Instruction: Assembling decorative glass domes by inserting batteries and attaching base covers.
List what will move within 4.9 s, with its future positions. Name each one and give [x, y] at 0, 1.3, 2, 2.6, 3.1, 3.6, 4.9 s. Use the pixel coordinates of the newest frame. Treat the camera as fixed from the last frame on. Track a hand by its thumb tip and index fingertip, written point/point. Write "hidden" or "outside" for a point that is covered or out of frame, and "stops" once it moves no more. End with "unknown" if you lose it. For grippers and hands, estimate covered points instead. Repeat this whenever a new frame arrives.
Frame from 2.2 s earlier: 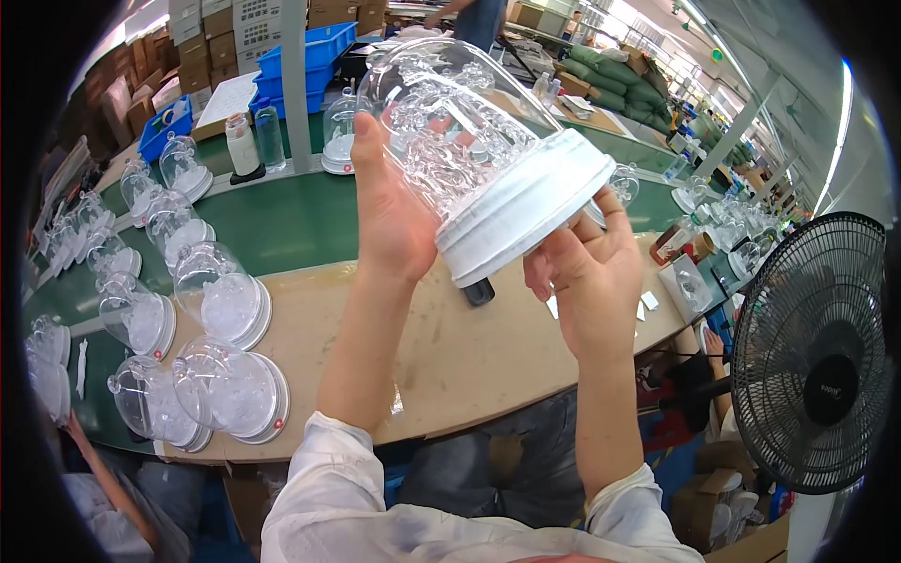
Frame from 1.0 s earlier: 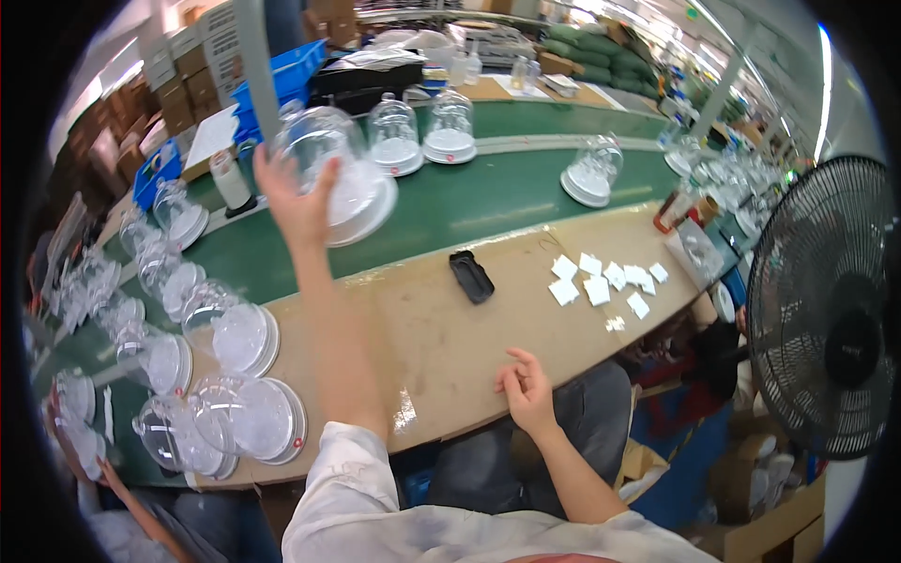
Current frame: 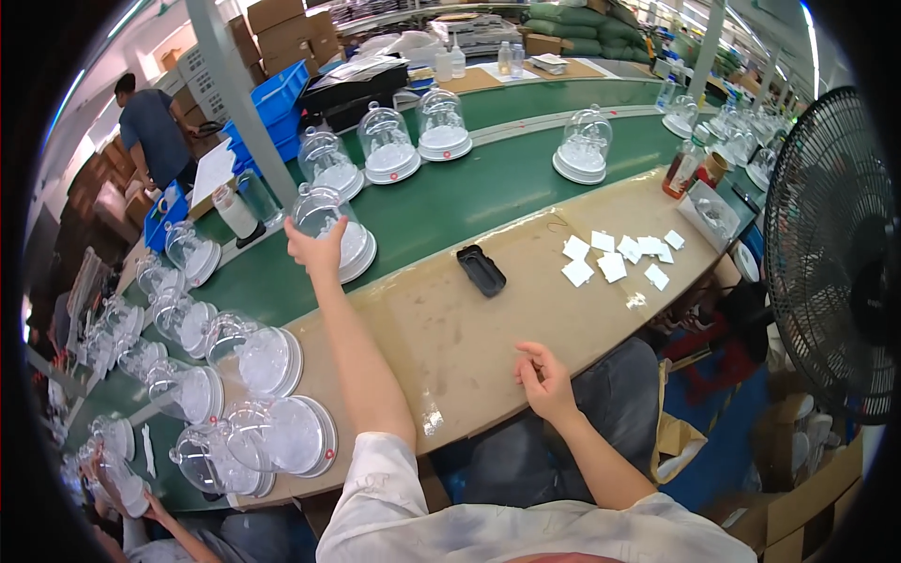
clear glass dome with white base: [332, 232] [357, 239] stops
clear glass dome with white base: [583, 145] [583, 145] [583, 145] [583, 145] [583, 145] [583, 145] [523, 164]
left hand: [341, 220]/[284, 222] [277, 500]/[282, 458] outside outside outside outside [513, 151]/[465, 134]
right hand: [519, 366]/[515, 350] [513, 370]/[510, 364] [507, 374]/[502, 365] [576, 292]/[590, 276] [587, 288]/[593, 283] [583, 283]/[590, 281] [582, 282]/[585, 278]

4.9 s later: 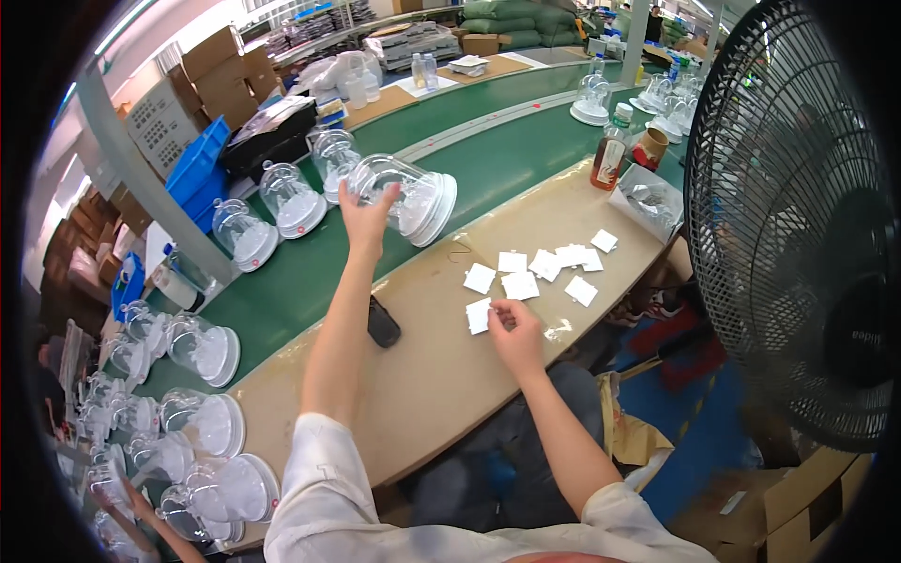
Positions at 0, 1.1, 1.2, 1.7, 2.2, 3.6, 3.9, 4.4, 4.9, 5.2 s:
clear glass dome with white base: [404, 198] [209, 232] [214, 233] [201, 234] [204, 235] [215, 251] [221, 242] [173, 251] stops
white square battery cover: [479, 315] [223, 229] [226, 231] [211, 245] [208, 261] [190, 300] [188, 294] [216, 266] [231, 263] [225, 258]
left hand: [396, 184]/[352, 175] [177, 276]/[232, 221] [176, 273]/[231, 230] [162, 288]/[216, 230] [164, 303]/[197, 237] [195, 324]/[210, 277] [199, 317]/[211, 276] [153, 313]/[184, 237] [155, 307]/[187, 244] [154, 307]/[182, 249]
right hand: [492, 312]/[495, 306] [291, 219]/[290, 174] [297, 221]/[288, 193] [293, 249]/[271, 227] [272, 273]/[256, 264] [254, 309]/[225, 303] [249, 308]/[220, 288] [237, 287]/[253, 205] [242, 276]/[246, 239] [236, 284]/[252, 226]

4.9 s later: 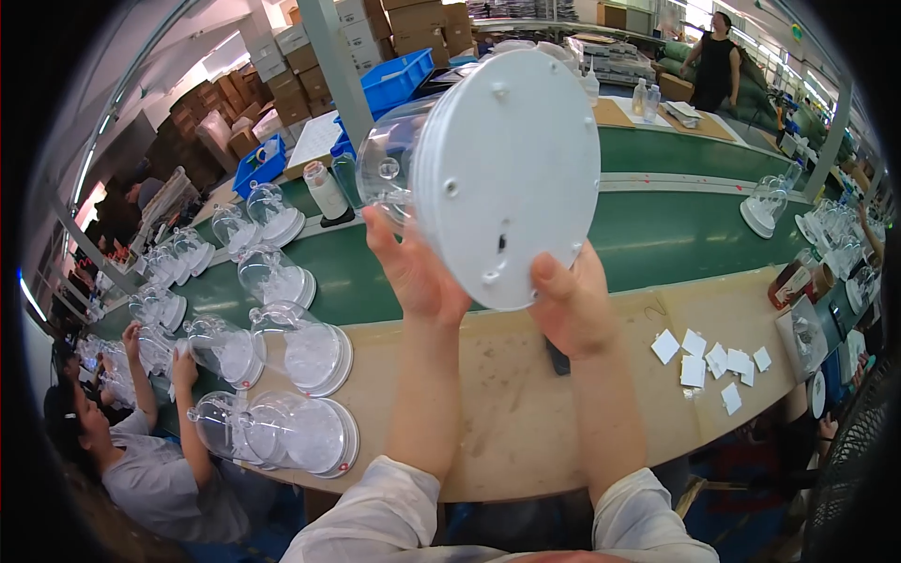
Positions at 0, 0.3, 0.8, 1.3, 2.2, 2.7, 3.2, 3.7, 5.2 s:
clear glass dome with white base: [483, 176] [470, 175] [487, 187] [511, 177] [560, 212] [546, 261] [555, 267] [516, 225] [447, 234]
white square battery cover: [543, 232] [529, 218] hidden hidden hidden hidden hidden hidden hidden
left hand: [358, 214]/[424, 162] [355, 213]/[409, 163] [509, 264]/[341, 165] [536, 269]/[386, 149] [552, 294]/[478, 157] [507, 369]/[480, 178] [525, 342]/[510, 182] [553, 292]/[479, 153] [473, 233]/[402, 210]
right hand: [544, 255]/[516, 200] [521, 255]/[527, 190] [604, 204]/[596, 159] [617, 200]/[588, 178] [613, 204]/[593, 185] [579, 228]/[560, 218] [558, 241]/[540, 236] [672, 284]/[645, 201] [597, 330]/[583, 333]

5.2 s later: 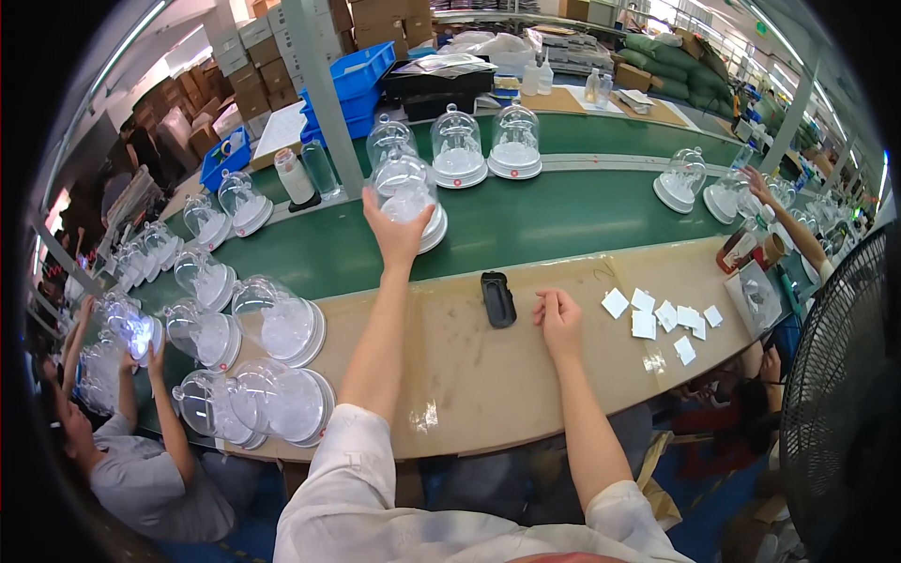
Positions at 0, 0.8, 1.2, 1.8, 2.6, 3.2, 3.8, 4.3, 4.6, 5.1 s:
clear glass dome with white base: [408, 204] [360, 238] stops
small black plastic tray: [497, 300] [497, 300] [487, 302] [497, 302] [504, 297] [519, 303] [507, 295] stops
left hand: [431, 206]/[365, 188] [469, 273]/[468, 260] [503, 303]/[509, 295] [512, 313]/[512, 297] [507, 309]/[504, 298] [507, 312]/[502, 288] [500, 309]/[482, 271] [500, 305]/[477, 268] [505, 306]/[485, 270] [513, 304]/[492, 275]
right hand: [549, 291]/[536, 295] [554, 284]/[540, 288] [556, 285]/[543, 286] [557, 287]/[544, 288] [557, 287]/[543, 288] [557, 286]/[543, 287] [602, 295]/[602, 285] [580, 299]/[602, 289] [588, 300]/[614, 290] [600, 298]/[613, 288]

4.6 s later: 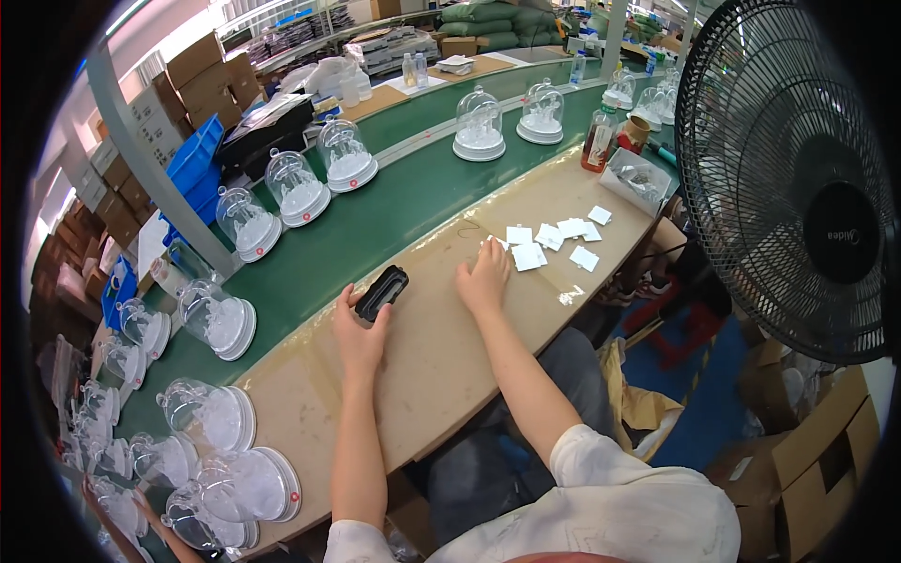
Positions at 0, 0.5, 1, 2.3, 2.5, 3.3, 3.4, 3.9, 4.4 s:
clear glass dome with white base: [479, 124] [479, 124] [479, 124] [479, 124] [479, 124] [479, 124] [479, 124] [479, 124] [432, 144]
white square battery cover: [490, 242] [493, 239] [498, 231] [490, 231] [511, 225] [468, 244] [459, 245] stops
small black plastic tray: [380, 294] [381, 294] [380, 296] [374, 306] [384, 297] [372, 312] stops
left hand: [383, 309]/[349, 286] [390, 303]/[358, 287] [393, 304]/[368, 285] [390, 308]/[367, 292] [397, 304]/[377, 288] [364, 248]/[350, 221] [383, 219]/[376, 181] [453, 145]/[441, 102] [434, 155]/[418, 118]
right hand: [462, 264]/[483, 242] [476, 257]/[485, 241] [480, 249]/[484, 233] [480, 253]/[481, 235] [492, 250]/[496, 230] [451, 270]/[475, 244] [444, 274]/[468, 245] [439, 283]/[457, 248] [437, 275]/[459, 246]

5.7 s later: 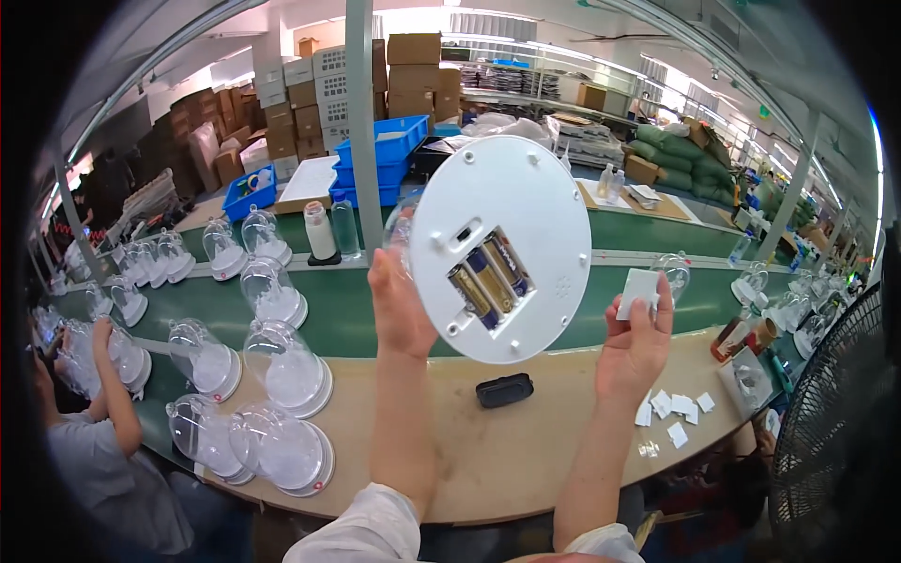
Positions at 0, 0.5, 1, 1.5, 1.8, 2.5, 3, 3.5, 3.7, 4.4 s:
clear glass dome with white base: [490, 248] [511, 246] [530, 254] [526, 250] [515, 243] [510, 242] [522, 258] [529, 253] [533, 253] [523, 253]
white square battery cover: [639, 294] [612, 282] [604, 283] [597, 279] [578, 272] [559, 270] [571, 282] [567, 275] [567, 274] [560, 274]
left hand: [374, 253]/[411, 212] [421, 245]/[422, 210] [439, 252]/[435, 210] [437, 251]/[430, 209] [431, 250]/[421, 208] [421, 246]/[413, 206] [433, 248]/[433, 213] [442, 243]/[432, 214] [443, 244]/[431, 214] [428, 246]/[422, 213]
right hand: [638, 302]/[655, 279] [626, 292]/[632, 278] [612, 296]/[620, 288] [595, 295]/[614, 283] [577, 294]/[588, 280] [553, 314]/[566, 276] [567, 298]/[608, 246] [569, 289]/[589, 242] [569, 289]/[588, 241] [552, 292]/[576, 242]

